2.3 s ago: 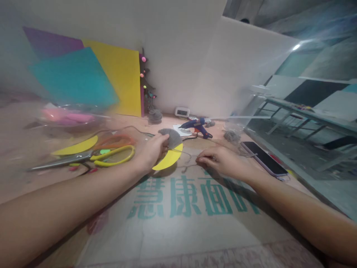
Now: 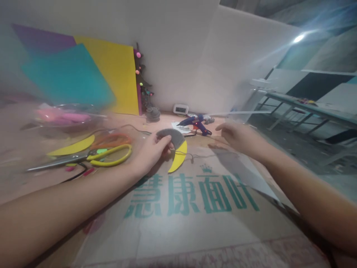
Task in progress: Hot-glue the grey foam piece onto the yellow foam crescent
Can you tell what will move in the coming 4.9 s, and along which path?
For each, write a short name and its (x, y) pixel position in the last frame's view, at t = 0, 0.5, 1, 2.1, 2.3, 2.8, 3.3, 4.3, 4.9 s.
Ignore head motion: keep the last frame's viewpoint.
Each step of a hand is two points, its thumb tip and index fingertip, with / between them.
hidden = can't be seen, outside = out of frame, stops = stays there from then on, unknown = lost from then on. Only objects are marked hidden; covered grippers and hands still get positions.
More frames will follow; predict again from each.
yellow and grey foam crescent: (180, 146) (182, 148) (181, 147) (177, 141) (176, 140) (167, 133) (177, 142) (180, 144) (179, 144)
blue hot glue gun: (195, 122) (196, 121) (203, 119) (214, 143) (209, 144) (209, 199) (229, 150) (207, 154) (204, 156)
left hand: (173, 137)/(171, 139) (175, 139)/(174, 142) (175, 139)/(172, 141) (167, 133)/(167, 140) (167, 133)/(168, 141) (156, 129)/(160, 135) (169, 133)/(168, 138) (173, 137)/(172, 138) (173, 137)/(171, 139)
right hand: (221, 134)/(216, 132) (200, 133)/(202, 125) (200, 125)/(202, 129) (203, 150)/(197, 150) (201, 154)/(196, 154) (206, 202)/(196, 194) (211, 155)/(205, 149) (199, 159)/(202, 160) (196, 161)/(203, 162)

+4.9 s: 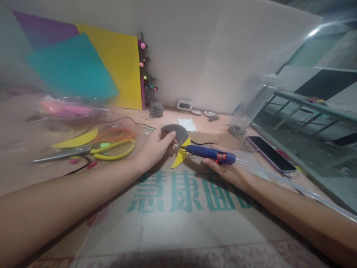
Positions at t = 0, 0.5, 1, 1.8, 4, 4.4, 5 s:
blue hot glue gun: (210, 153) (210, 153) (209, 153) (212, 152) hidden hidden (232, 125)

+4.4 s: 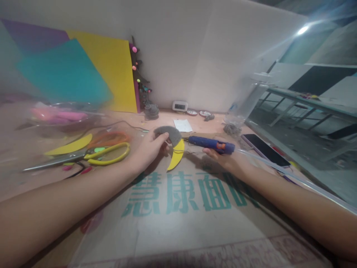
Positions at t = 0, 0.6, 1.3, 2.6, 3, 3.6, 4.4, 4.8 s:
yellow and grey foam crescent: (177, 143) (178, 144) (178, 143) (173, 140) (176, 142) (179, 146) (184, 155) (184, 155)
blue hot glue gun: hidden (224, 125) (196, 118) stops
grey yarn strand: hidden (188, 154) (188, 154) (195, 143) (194, 147) (188, 150) (192, 152) (191, 151)
left hand: (170, 134)/(170, 136) (171, 135)/(171, 135) (172, 135)/(171, 136) (164, 131)/(165, 139) (169, 132)/(167, 137) (172, 135)/(170, 138) (176, 144)/(177, 145) (178, 145)/(175, 147)

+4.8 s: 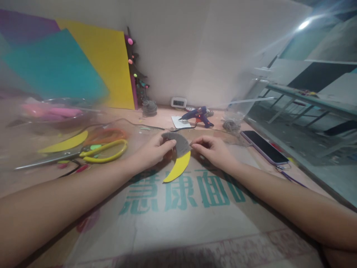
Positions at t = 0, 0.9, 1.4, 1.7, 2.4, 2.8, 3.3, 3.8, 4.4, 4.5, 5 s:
yellow and grey foam crescent: (183, 152) (190, 145) (190, 151) (190, 152) (190, 158) (190, 156) (190, 152) (190, 152) (189, 153) (189, 153) (190, 159)
left hand: (177, 141)/(174, 144) (178, 147)/(177, 145) (181, 146)/(178, 152) (182, 148)/(179, 154) (184, 151)/(176, 158) (183, 149)/(178, 155) (182, 147)/(178, 154) (182, 147)/(178, 153) (182, 148)/(178, 153) (182, 147)/(177, 152) (184, 151)/(177, 158)
right hand: (193, 145)/(191, 146) (195, 145)/(197, 152) (192, 149)/(192, 155) (193, 146)/(192, 149) (192, 148)/(190, 149) (193, 149)/(185, 150) (198, 145)/(193, 139) (194, 147)/(190, 139) (195, 146)/(192, 141) (194, 146)/(192, 140) (190, 150)/(190, 151)

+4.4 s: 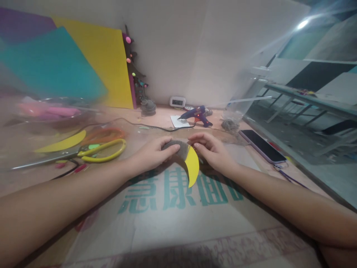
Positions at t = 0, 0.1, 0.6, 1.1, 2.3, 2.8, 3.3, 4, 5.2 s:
right hand: (193, 145)/(190, 140) (192, 145)/(191, 140) (189, 150)/(189, 150) (196, 143)/(187, 137) (198, 137)/(193, 134) (198, 141)/(196, 135) (197, 142)/(196, 137) (203, 146)/(201, 144) (196, 145)/(190, 149)

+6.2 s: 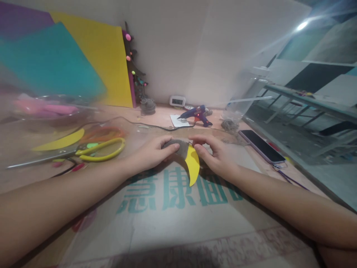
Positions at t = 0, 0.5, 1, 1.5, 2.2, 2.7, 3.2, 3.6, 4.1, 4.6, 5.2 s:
yellow and grey foam crescent: (187, 152) (187, 150) (185, 149) (184, 146) (187, 146) (187, 145) (186, 143) (190, 146) stops
left hand: (181, 146)/(175, 153) (180, 145)/(174, 152) (183, 153)/(178, 144) (182, 145)/(177, 148) (182, 150)/(180, 153) (182, 149)/(179, 152) stops
right hand: (195, 145)/(189, 142) (195, 143)/(191, 141) (188, 150)/(194, 161) (185, 151)/(190, 161) (185, 152)/(192, 161) (185, 153)/(190, 159) (187, 149)/(192, 160) (185, 153)/(189, 158) (185, 152)/(191, 158) (184, 156)/(188, 158) (185, 153)/(188, 157)

